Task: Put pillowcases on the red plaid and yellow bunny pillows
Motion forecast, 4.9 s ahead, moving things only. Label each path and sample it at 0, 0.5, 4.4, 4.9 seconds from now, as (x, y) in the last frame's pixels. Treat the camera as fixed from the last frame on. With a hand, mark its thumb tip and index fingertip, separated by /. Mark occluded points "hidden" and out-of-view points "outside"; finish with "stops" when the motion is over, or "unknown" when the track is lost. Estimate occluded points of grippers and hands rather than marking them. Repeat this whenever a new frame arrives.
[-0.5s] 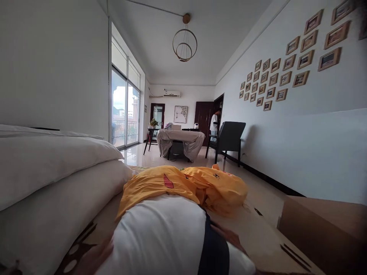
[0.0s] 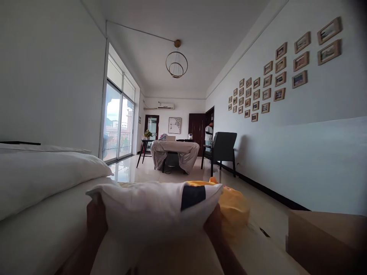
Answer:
white pillow with dark patch: (158, 218) (156, 234) (142, 264) (172, 265)
right hand: (207, 197)/(197, 201) (175, 228)/(180, 240) outside/(152, 252) outside/(201, 234)

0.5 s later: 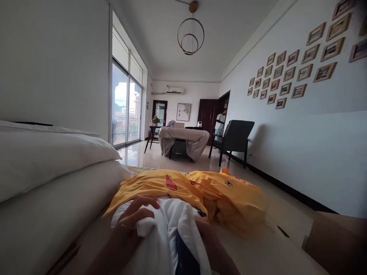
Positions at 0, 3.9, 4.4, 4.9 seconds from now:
white pillow with dark patch: (163, 233) (147, 270) outside outside
right hand: (185, 227)/(191, 240) outside/(159, 262) outside/(238, 268) (197, 248)/(203, 225)

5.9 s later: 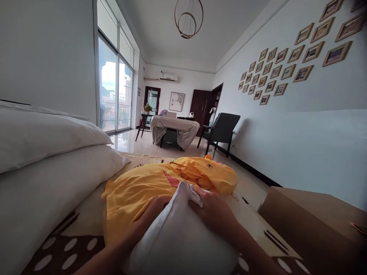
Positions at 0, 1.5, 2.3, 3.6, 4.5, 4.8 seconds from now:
white pillow with dark patch: (181, 237) (170, 225) (169, 227) (167, 243) (171, 234) (169, 233)
yellow bunny pillowcase: (140, 191) (145, 181) (137, 179) (142, 188) (148, 183) (146, 178)
left hand: (169, 202)/(170, 208) (154, 201)/(155, 202) (146, 200)/(148, 200) (161, 199)/(161, 205) (135, 219)/(145, 206) (143, 198)/(151, 185)
right hand: (192, 202)/(190, 190) (175, 237)/(177, 231) (168, 194)/(171, 196) (171, 195)/(173, 185) (181, 189)/(177, 187) (179, 189)/(176, 188)

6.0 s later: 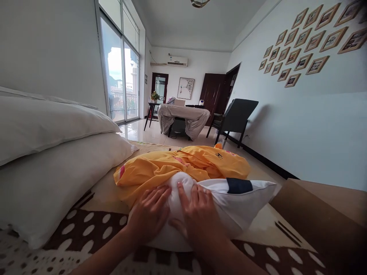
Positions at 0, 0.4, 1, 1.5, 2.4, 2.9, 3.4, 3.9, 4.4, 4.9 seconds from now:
white pillow with dark patch: (204, 210) (192, 210) (186, 213) (205, 216) (202, 222) (211, 194) (259, 191) (220, 228) (225, 219) (211, 222)
yellow bunny pillowcase: (154, 171) (153, 165) (148, 168) (156, 170) (153, 174) (158, 162) (157, 154) (167, 155) (167, 160) (170, 157)
left hand: (166, 206)/(172, 190) (159, 179)/(162, 178) (161, 183)/(157, 192) (153, 220)/(159, 224) (148, 194)/(153, 193) (162, 187)/(165, 192) (214, 169)/(216, 170) (179, 168)/(182, 163) (196, 193)/(198, 189) (176, 169)/(178, 171)
right hand: (171, 223)/(179, 185) (163, 220)/(170, 185) (153, 219)/(156, 193) (179, 200)/(188, 186) (158, 243)/(156, 219) (173, 193)/(177, 182) (206, 159)/(206, 160) (185, 221)/(186, 196) (190, 192)/(190, 190) (211, 217)/(218, 194)

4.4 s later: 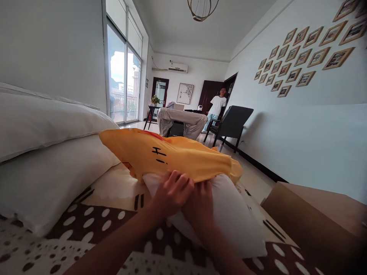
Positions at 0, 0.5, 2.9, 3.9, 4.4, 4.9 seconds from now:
white pillow with dark patch: (215, 210) (202, 211) (336, 132) (71, 213) (123, 219) (177, 216)
yellow bunny pillowcase: (166, 157) (169, 154) (198, 86) hidden hidden (169, 159)
left hand: (190, 186)/(192, 182) (174, 165)/(175, 167) (234, 111)/(221, 119) unknown
right hand: (186, 187)/(185, 186) (203, 208)/(209, 187) (221, 117)/(205, 120) (100, 211)/(129, 172) outside/(109, 207) (193, 232)/(183, 216)

